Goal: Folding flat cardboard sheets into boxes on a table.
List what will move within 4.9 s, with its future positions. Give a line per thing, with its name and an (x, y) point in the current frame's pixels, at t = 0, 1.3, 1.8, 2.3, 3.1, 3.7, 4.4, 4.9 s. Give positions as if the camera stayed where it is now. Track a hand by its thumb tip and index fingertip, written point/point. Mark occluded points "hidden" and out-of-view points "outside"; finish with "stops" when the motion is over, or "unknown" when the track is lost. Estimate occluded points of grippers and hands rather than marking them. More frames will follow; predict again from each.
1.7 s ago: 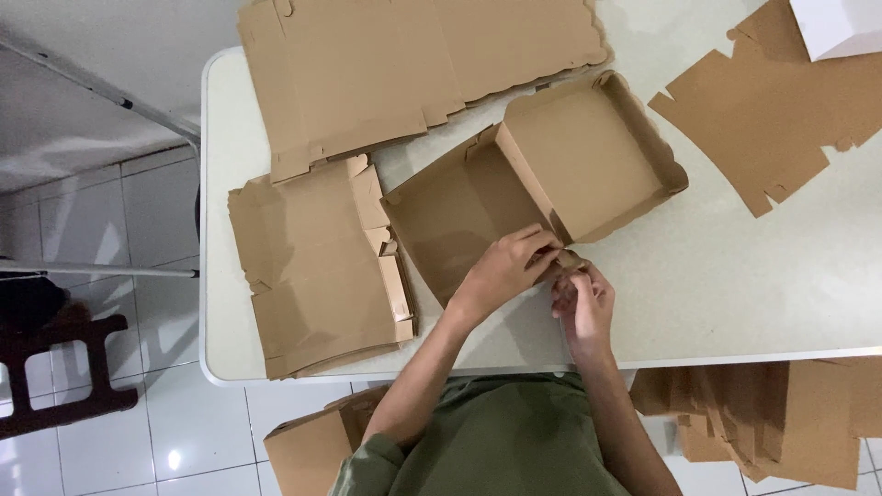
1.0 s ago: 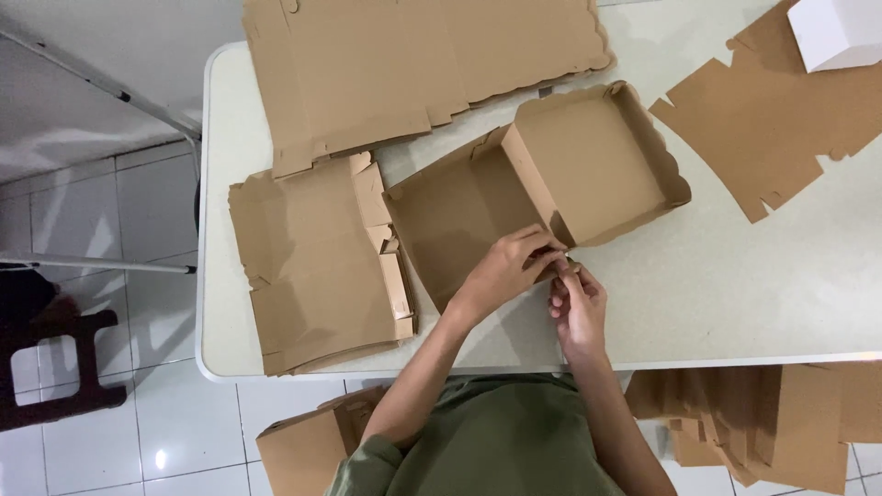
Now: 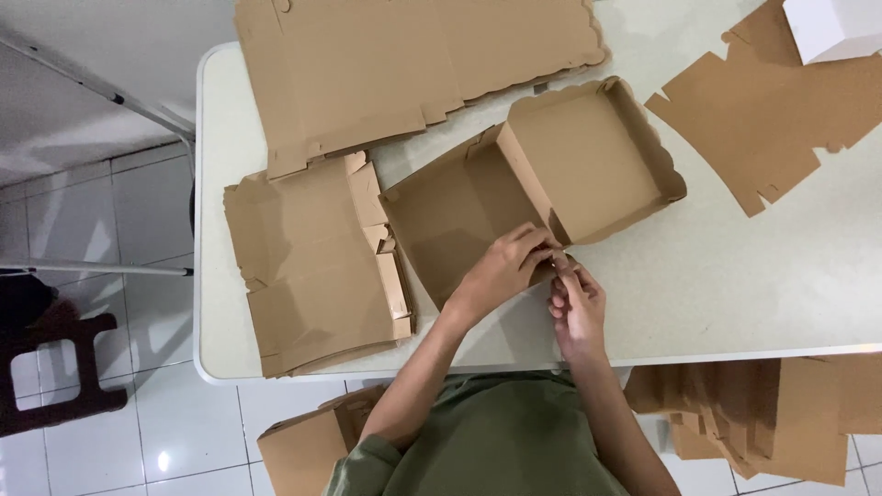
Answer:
brown cardboard box with scalloped lid: (531, 186) (531, 190) (534, 191) (535, 194) (531, 193) (534, 196) (537, 202) (545, 210)
left hand: (550, 252)/(557, 250) (558, 261)/(562, 259) (564, 263)/(568, 257) (564, 270)/(567, 266) (564, 274)/(569, 254) (569, 284)/(573, 267) (569, 285)/(573, 274) (485, 217)/(467, 180)
right hand: (557, 262)/(560, 279) (566, 257)/(571, 281) (572, 256)/(574, 279) (576, 258)/(578, 281) (585, 263)/(580, 284) (597, 274)/(591, 253) (594, 268)/(592, 268) (619, 266)/(622, 239)

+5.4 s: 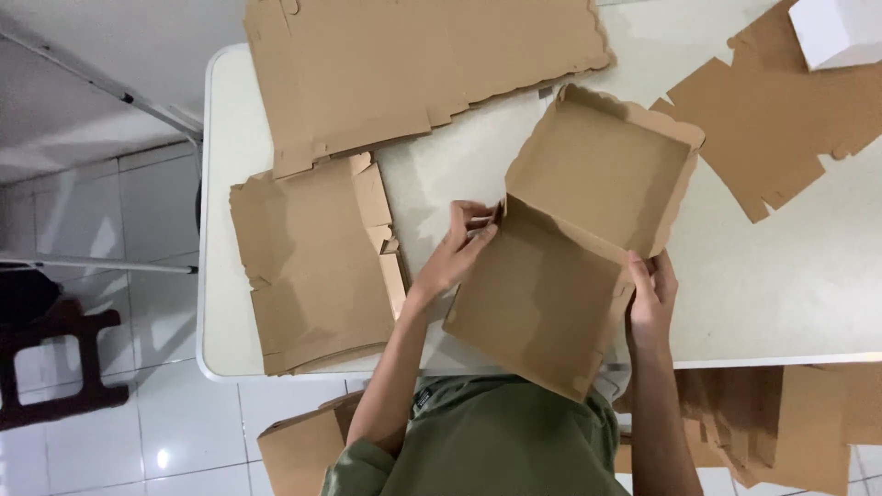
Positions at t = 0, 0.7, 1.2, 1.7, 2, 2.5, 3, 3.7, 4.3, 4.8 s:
brown cardboard box with scalloped lid: (568, 237) (549, 198) (558, 214) (516, 169) (460, 210) (477, 225) (479, 222) (482, 214) (488, 215) (490, 211)
left hand: (499, 223)/(487, 211) (499, 228)/(500, 210) (487, 240)/(505, 245) (492, 289)/(498, 288) (514, 333)/(520, 315) (541, 288)/(532, 266) (529, 265)/(525, 268) (538, 243)/(533, 249) (547, 254)/(548, 255) (544, 252)/(550, 243)
right hand: (638, 250)/(646, 225) (592, 235)/(596, 231) (494, 283)/(501, 272) (531, 269)/(522, 280) (536, 254)/(532, 257) (543, 273)/(540, 251) (550, 264)/(556, 239) (547, 261)/(573, 233) (550, 256)/(574, 237) (569, 254)/(557, 246)

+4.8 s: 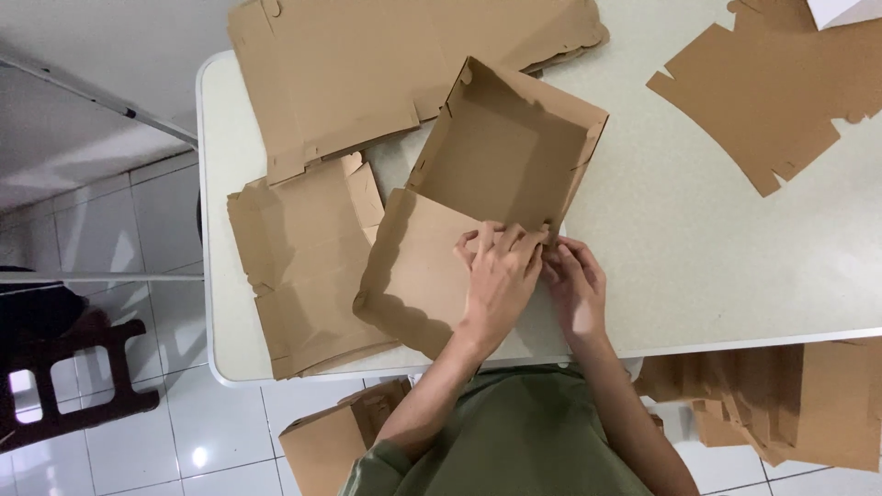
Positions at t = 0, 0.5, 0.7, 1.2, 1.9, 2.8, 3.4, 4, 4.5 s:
brown cardboard box with scalloped lid: (480, 209) (481, 210) (479, 209) (474, 209) (476, 214) (495, 240) (515, 199) (515, 254) (517, 256)
left hand: (536, 248)/(541, 239) (536, 246)/(541, 239) (534, 244)/(539, 239) (535, 246)/(535, 241) (539, 252)/(537, 250) (402, 286)/(423, 240) (427, 249)/(422, 235) (424, 238)/(418, 219) (448, 214)/(443, 195)
right hand: (562, 248)/(551, 240) (566, 268)/(557, 230) (562, 266)/(549, 228) (547, 271)/(528, 237) (533, 296)/(545, 266) (562, 283)/(573, 242) (624, 254)/(601, 239) (626, 212)/(610, 212) (588, 182)/(593, 182)

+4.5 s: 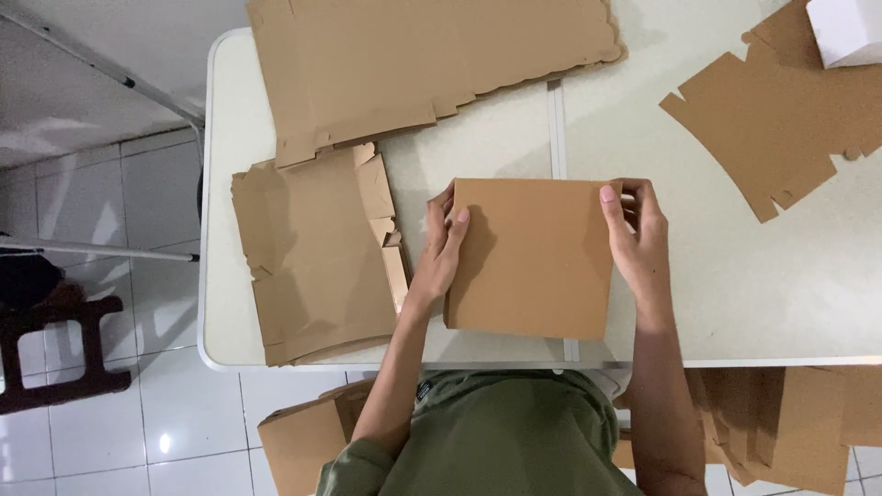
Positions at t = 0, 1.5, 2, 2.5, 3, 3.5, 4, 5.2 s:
brown cardboard box with scalloped lid: (531, 258) (559, 239) (584, 251) (568, 252) (495, 211) (570, 276) (501, 244) (504, 233)
left hand: (468, 210)/(461, 191) (488, 265)/(450, 193) (567, 354)/(562, 261) (532, 301)/(479, 208) (408, 219)/(363, 184) (491, 290)/(473, 213) (394, 238)/(385, 195) (407, 241)/(388, 197)
right hand: (606, 190)/(608, 192) (600, 197)/(590, 166) (633, 194)/(616, 150) (653, 213)/(643, 165) (596, 277)/(616, 214) (681, 289)/(655, 251) (577, 301)/(599, 228) (579, 287)/(615, 204)

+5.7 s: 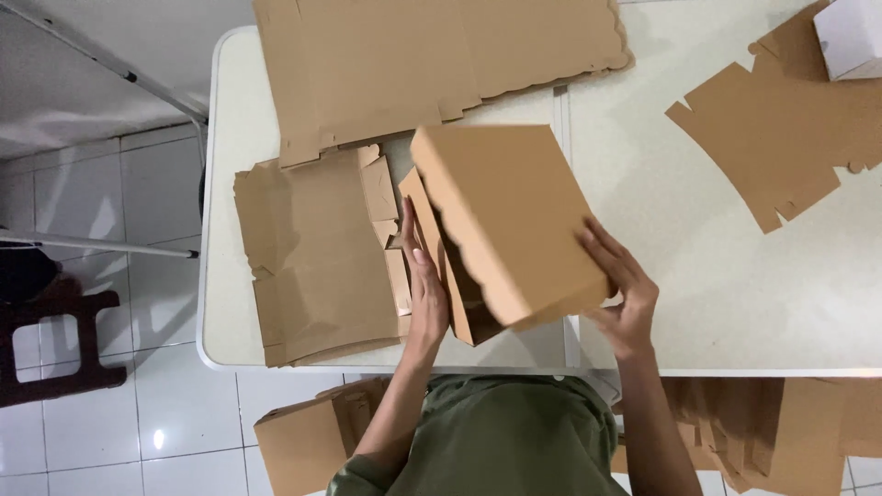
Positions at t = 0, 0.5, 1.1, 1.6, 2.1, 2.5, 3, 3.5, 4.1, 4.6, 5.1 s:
brown cardboard box with scalloped lid: (503, 231) (567, 202) (577, 201) (499, 230) (515, 220) (512, 196) (504, 183) (539, 253) (515, 261) (526, 240) (531, 237)
left hand: (420, 249)/(403, 203) (423, 244)/(398, 198) (430, 250)/(400, 195) (421, 247)/(414, 191) (456, 294)/(444, 209) (523, 299)/(523, 276) (521, 274)/(523, 263) (466, 250)/(424, 194) (447, 220)/(445, 200) (460, 222)/(446, 192) (507, 257)/(488, 191)
right hand: (557, 290)/(583, 231) (677, 267)/(657, 249) (671, 274)/(653, 246) (544, 309)/(535, 243) (498, 326)/(534, 295) (524, 305)/(530, 273) (529, 295)/(520, 275) (598, 267)/(646, 204) (564, 235)/(592, 205) (574, 207)/(586, 178) (583, 221)/(594, 174)

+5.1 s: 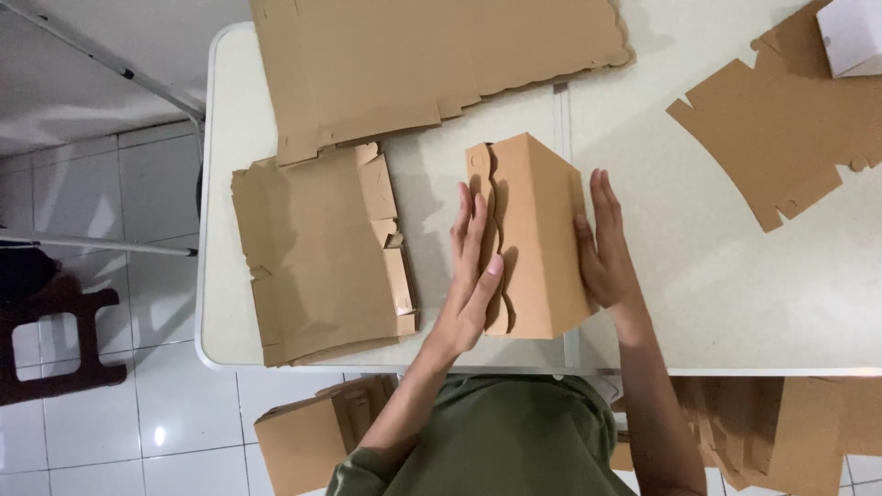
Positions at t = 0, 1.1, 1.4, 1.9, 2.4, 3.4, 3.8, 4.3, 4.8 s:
brown cardboard box with scalloped lid: (528, 237) (545, 244) (564, 272) (529, 252) (533, 206) (557, 245) (560, 224) (607, 217) (658, 215)
left hand: (503, 258)/(484, 191) (496, 320)/(513, 236) (532, 334)/(536, 245) (483, 258)/(482, 216) (460, 323)/(489, 250) (516, 311)/(513, 231) (526, 322)/(525, 254) (521, 302)/(561, 275) (477, 280)/(525, 292)
right hand: (580, 220)/(592, 173) (529, 345)/(604, 250) (647, 284)/(685, 186) (512, 382)/(559, 257) (607, 334)/(585, 256) (547, 323)/(603, 232) (548, 337)/(551, 286) (551, 286)/(576, 262) (644, 276)/(628, 268)

